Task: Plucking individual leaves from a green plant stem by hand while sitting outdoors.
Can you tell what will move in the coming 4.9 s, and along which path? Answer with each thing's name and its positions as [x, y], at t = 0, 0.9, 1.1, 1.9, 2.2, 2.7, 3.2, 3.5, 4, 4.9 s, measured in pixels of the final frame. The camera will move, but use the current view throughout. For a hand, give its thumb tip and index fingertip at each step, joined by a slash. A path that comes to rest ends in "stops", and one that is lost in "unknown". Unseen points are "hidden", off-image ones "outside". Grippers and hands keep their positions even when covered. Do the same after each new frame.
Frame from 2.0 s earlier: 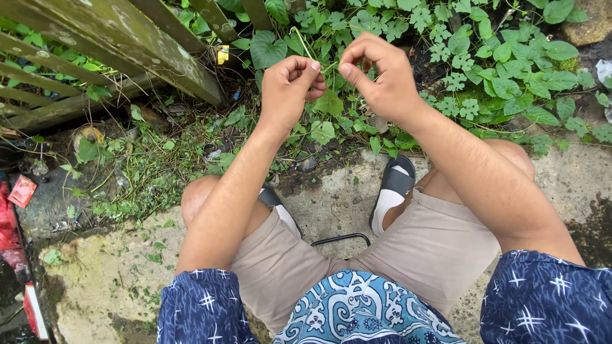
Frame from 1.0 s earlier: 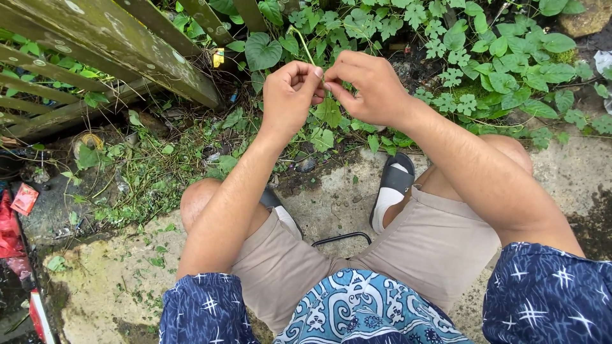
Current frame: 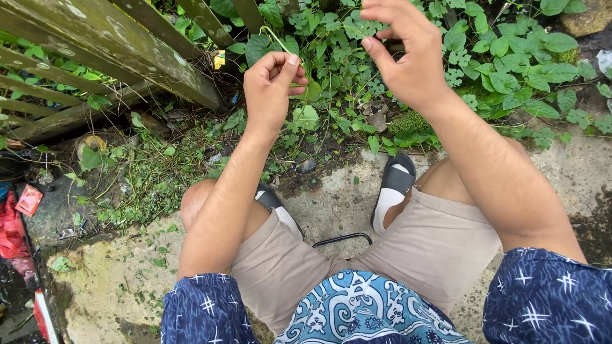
green leafy plant stem: [297, 61] [321, 74] [310, 70] [325, 71] [327, 76] [326, 71] [341, 62] [332, 54] [310, 59] [310, 64]
left hand: [295, 59]/[301, 66] [319, 69]/[323, 77] [309, 64]/[314, 71] [329, 74]/[331, 80] [329, 78]/[330, 87] [329, 81]/[329, 87] [343, 100]/[338, 100] [320, 66]/[327, 49] [316, 64]/[321, 64] [318, 66]/[323, 69]
right hand: [364, 38]/[361, 22] [334, 81]/[336, 81] [333, 78]/[335, 76] [335, 78]/[337, 73] [337, 84]/[336, 81] [350, 49]/[358, 54] [334, 68]/[334, 52] [340, 62]/[340, 53] [328, 83]/[331, 62] [324, 95]/[328, 97]

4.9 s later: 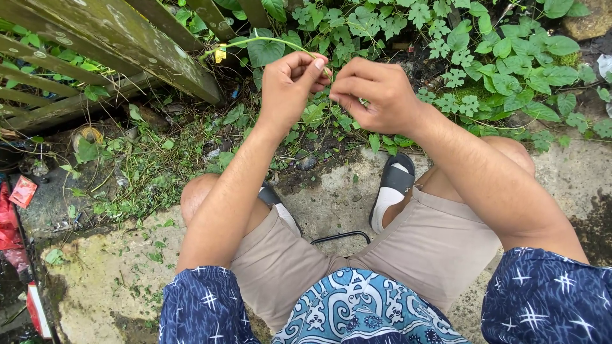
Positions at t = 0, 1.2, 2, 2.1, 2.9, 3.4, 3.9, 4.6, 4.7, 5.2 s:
green leafy plant stem: [316, 59] [330, 70] [349, 65] [349, 64] [319, 57] [297, 51] [307, 51] [323, 54] [314, 57] [305, 72]
left hand: [324, 62]/[328, 65] [336, 85]/[344, 84] [348, 112]/[347, 110] [347, 112]/[346, 111] [321, 61]/[326, 64] [290, 44]/[297, 43] [274, 36]/[283, 33] [319, 66]/[323, 57] [309, 57]/[313, 45] [291, 43]/[287, 35]
right hand: [329, 92]/[333, 94] [360, 45]/[361, 46] [349, 58]/[351, 55] [351, 58]/[353, 60] [335, 83]/[339, 86] [355, 59]/[352, 52] [323, 97]/[321, 94] unknown

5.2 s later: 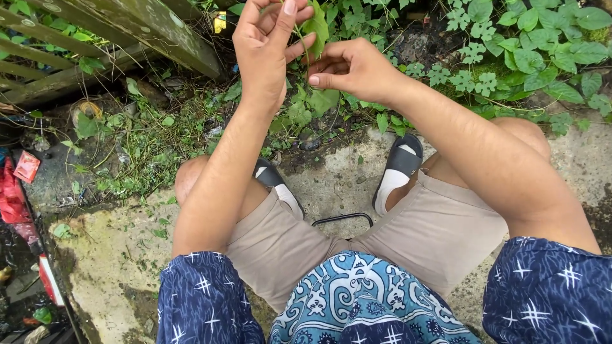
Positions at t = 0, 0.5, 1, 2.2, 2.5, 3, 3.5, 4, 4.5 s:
green leafy plant stem: [308, 43] [316, 36] [322, 49] [312, 34] [324, 36] [333, 36] [337, 35] [320, 27] [327, 27]
left hand: [292, 7]/outside [296, 19]/[297, 1] [316, 29]/[312, 9] [307, 26]/outside [333, 45]/[336, 27] [335, 44]/[334, 50] [336, 53]/[334, 56] [322, 35]/[326, 37] [326, 35]/[331, 38]
right hand: [310, 84]/[312, 75] [324, 47]/[321, 46] [319, 69]/[318, 66] [344, 38]/[338, 28] [342, 44]/[346, 42] [343, 41]/[346, 41] [355, 48]/[347, 49] [359, 23]/[364, 23] [340, 42]/[343, 33]

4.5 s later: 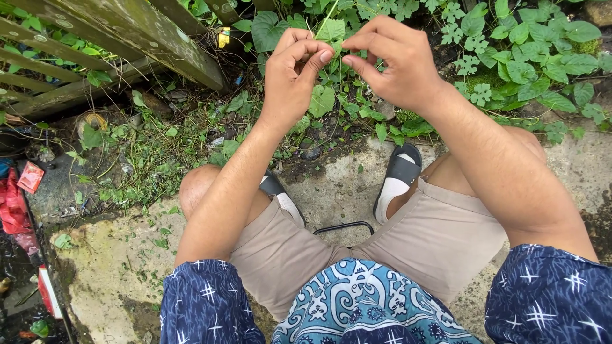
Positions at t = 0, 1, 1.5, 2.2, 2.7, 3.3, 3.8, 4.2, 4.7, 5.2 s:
green leafy plant stem: [329, 42] [338, 51] [330, 47] [319, 45] [297, 49] [287, 51] [294, 43] [307, 25] [311, 31] [316, 38]
left hand: [328, 50]/[332, 52] [338, 63]/[339, 64] [331, 61]/[330, 65] [317, 52]/[321, 59] [295, 56]/[299, 63] [284, 60]/[285, 66] [289, 53]/[293, 53] [289, 45]/[305, 33] [309, 43]/[303, 13] [310, 28]/[304, 15]
right hand: [341, 56]/[344, 47] [350, 51]/[351, 54] [339, 64]/[335, 51] [339, 43]/[331, 39] [302, 58]/[300, 58] [302, 59]/[303, 64] [343, 32]/[333, 31] [338, 36]/[330, 25] [323, 50]/[318, 37] [316, 60]/[322, 47]

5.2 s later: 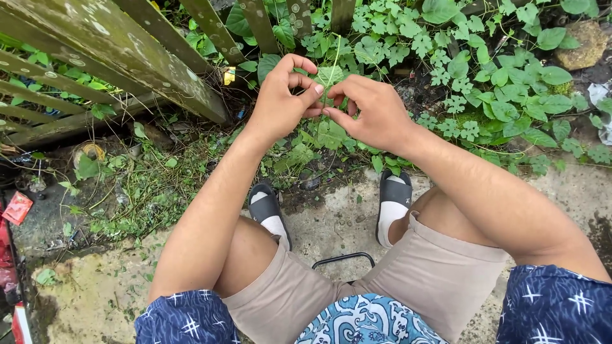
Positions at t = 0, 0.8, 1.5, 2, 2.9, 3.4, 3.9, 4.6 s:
green leafy plant stem: [326, 94] [332, 84] [334, 94] [329, 94] [337, 99] [339, 107] [332, 111] [335, 106]
left hand: [321, 86]/[316, 75] [332, 84]/[321, 77] [332, 93]/[334, 86] [320, 91]/[324, 75] [335, 101]/[335, 78] [333, 106]/[337, 102] [329, 104]/[329, 108] [332, 107]/[332, 103]
right hand: [325, 112]/[331, 101] [324, 100]/[327, 94] [339, 87]/[343, 86] [339, 92]/[336, 82] [344, 92]/[340, 82] [347, 101]/[345, 102] [352, 91]/[353, 87] [339, 102]/[336, 94]

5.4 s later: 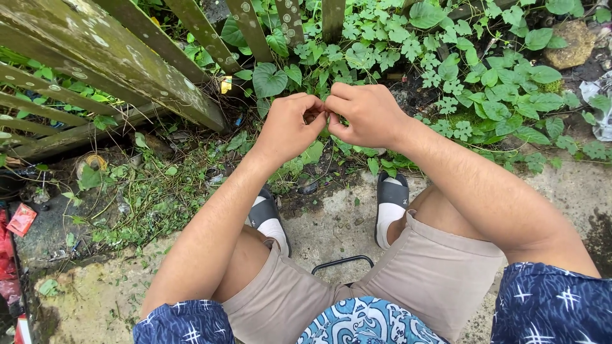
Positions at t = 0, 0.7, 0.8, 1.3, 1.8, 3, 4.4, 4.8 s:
green leafy plant stem: [324, 113] [320, 99] [320, 99] [321, 109] [322, 113] [318, 86] [312, 87] [320, 88]
left hand: [324, 113]/[326, 114] [308, 105]/[314, 92] [310, 105]/[313, 87] [318, 113]/[321, 91] [321, 116]/[325, 94] [315, 96]/[317, 84] [308, 91]/[314, 83] [325, 101]/[324, 87]
right hand: [331, 113]/[336, 114] [346, 87]/[348, 85] [347, 84]/[341, 86] [328, 105]/[326, 101] [330, 105]/[333, 108] [354, 80]/[354, 71] [328, 104]/[331, 102] [338, 96]/[337, 100]

